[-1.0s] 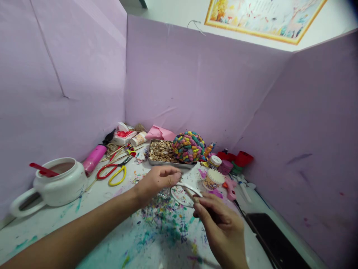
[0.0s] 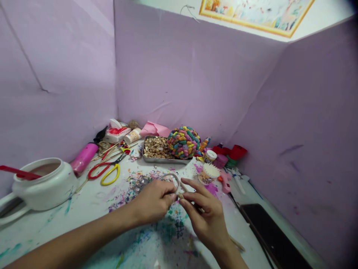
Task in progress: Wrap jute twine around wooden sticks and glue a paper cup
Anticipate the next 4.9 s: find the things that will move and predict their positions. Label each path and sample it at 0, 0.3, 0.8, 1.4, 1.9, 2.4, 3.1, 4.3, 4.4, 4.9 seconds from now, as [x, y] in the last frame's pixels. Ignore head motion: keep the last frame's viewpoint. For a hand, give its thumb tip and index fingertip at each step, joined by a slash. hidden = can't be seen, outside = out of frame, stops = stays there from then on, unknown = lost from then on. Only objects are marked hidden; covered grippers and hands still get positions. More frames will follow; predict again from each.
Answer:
thin white tape roll: [170, 185] [171, 184] [169, 195] [156, 201] [161, 205] [167, 201] hidden [185, 187] [185, 182] [174, 212]
left hand: [174, 198]/[169, 205] [175, 197]/[172, 206] [172, 192]/[169, 190] [170, 189]/[159, 195] [176, 191]/[160, 196] [175, 194]/[164, 206] [179, 196]/[172, 211] [171, 205]/[187, 177] [176, 207]/[189, 176] [181, 189]/[180, 202]
right hand: [183, 200]/[178, 199] [185, 200]/[178, 198] [183, 198]/[180, 201] [182, 189]/[179, 191] [182, 194]/[177, 194] [181, 193]/[178, 201] [180, 194]/[181, 205] [171, 202]/[170, 209] [171, 203]/[169, 208] [196, 188]/[193, 185]

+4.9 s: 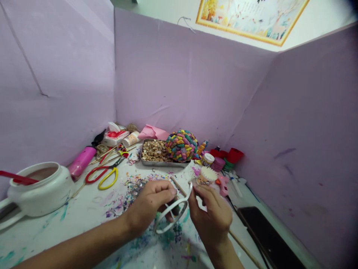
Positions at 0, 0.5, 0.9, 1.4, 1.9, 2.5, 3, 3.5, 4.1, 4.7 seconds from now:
thin white tape roll: [172, 216] [169, 211] [172, 224] [168, 218] [168, 215] [165, 208] [165, 203] [163, 203] [166, 204] [164, 210]
wooden stick: [241, 244] [241, 244] hidden hidden hidden hidden hidden [186, 229] [191, 232] [183, 233]
left hand: [179, 192]/[178, 206] [185, 198]/[180, 203] [185, 195]/[178, 209] [184, 197]/[177, 208] [182, 204]/[184, 197] [178, 193]/[176, 200] [177, 192]/[178, 186] [179, 191]/[177, 197] [177, 190]/[178, 186] [175, 193]/[177, 186]
right hand: [193, 191]/[191, 189] [186, 195]/[183, 193] [184, 193]/[183, 193] [184, 194]/[185, 197] [182, 197]/[187, 197] [176, 196]/[180, 201] [176, 194]/[180, 200] [176, 193]/[177, 208] [178, 194]/[181, 199] [178, 194]/[178, 209]

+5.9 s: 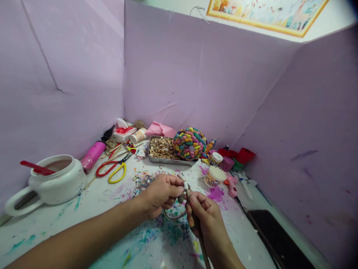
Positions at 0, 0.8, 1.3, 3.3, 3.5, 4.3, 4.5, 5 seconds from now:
thin white tape roll: [175, 205] [174, 205] [173, 204] hidden hidden hidden [124, 148] [122, 151]
wooden stick: [199, 233] [200, 235] [200, 237] hidden hidden [191, 203] [189, 201] [202, 217]
left hand: [190, 191]/[184, 192] [187, 194]/[187, 197] [188, 193]/[185, 197] [194, 223]/[188, 231] [158, 168]/[165, 168] [129, 150]/[127, 149] [130, 147]/[127, 137] [187, 191]/[186, 199]
right hand: [188, 194]/[187, 209] [188, 193]/[192, 195] [184, 194]/[185, 192] unknown

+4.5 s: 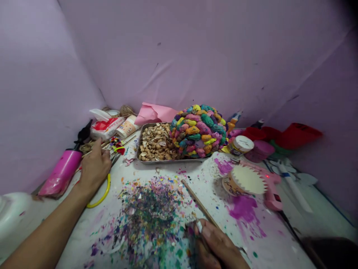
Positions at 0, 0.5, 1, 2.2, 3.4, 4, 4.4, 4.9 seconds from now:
thin white tape roll: [101, 155] [95, 161] stops
wooden stick: [197, 253] outside outside outside outside stops
left hand: [109, 152]/[102, 137] [191, 234]/[192, 244] outside outside outside outside outside outside
right hand: [202, 226]/[196, 236] [206, 214]/[207, 229] [195, 214]/[190, 228] [204, 232]/[195, 236] [205, 233]/[199, 243] [205, 234]/[203, 244] [206, 235]/[206, 244] [207, 240]/[208, 247]

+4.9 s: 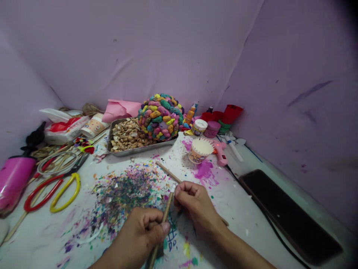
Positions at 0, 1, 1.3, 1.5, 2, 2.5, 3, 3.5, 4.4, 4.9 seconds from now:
wooden stick: [161, 230] [162, 230] [158, 230] [157, 231] [159, 240] [147, 239] [136, 239] [136, 243] [124, 240] [127, 256]
white tape backing strip: hidden hidden hidden [173, 194] [183, 214] [171, 196] [171, 194] [181, 191] [181, 183] [189, 188]
left hand: [174, 226]/[159, 240] [177, 219]/[169, 216] [174, 211]/[166, 220] [171, 209]/[165, 220] [169, 227]/[167, 243] [163, 213]/[165, 227] [159, 206]/[158, 219] [162, 211]/[156, 227] [148, 195]/[149, 204] [149, 226]/[153, 236]
right hand: [174, 194]/[176, 199] [175, 196]/[176, 199] [176, 196]/[176, 198] [178, 197]/[177, 198] [177, 189]/[180, 194] [172, 195]/[174, 199] [179, 194]/[179, 198] [185, 184]/[185, 189] [193, 185]/[193, 186] [199, 171]/[202, 179]

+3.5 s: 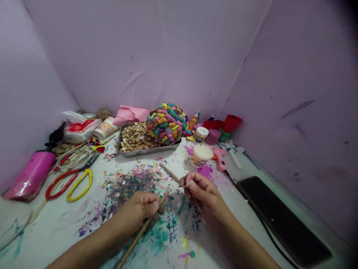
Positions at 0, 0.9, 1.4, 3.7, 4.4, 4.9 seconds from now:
wooden stick: [143, 228] [134, 224] [138, 233] [146, 215] [165, 141] [167, 161]
wooden stick: [176, 178] [176, 178] [176, 178] [176, 178] [200, 155] [178, 163]
white tape backing strip: [183, 187] [183, 180] [190, 186] hidden hidden hidden
left hand: [166, 203]/[160, 217] [154, 188]/[155, 197] [156, 211]/[158, 222] [151, 173]/[147, 179] [170, 126]/[172, 133] [170, 154]/[175, 153]
right hand: [187, 181]/[187, 186] [194, 181]/[193, 183] [200, 171]/[202, 179] [134, 204]/[129, 203] [192, 142]/[192, 141] [173, 160]/[172, 169]

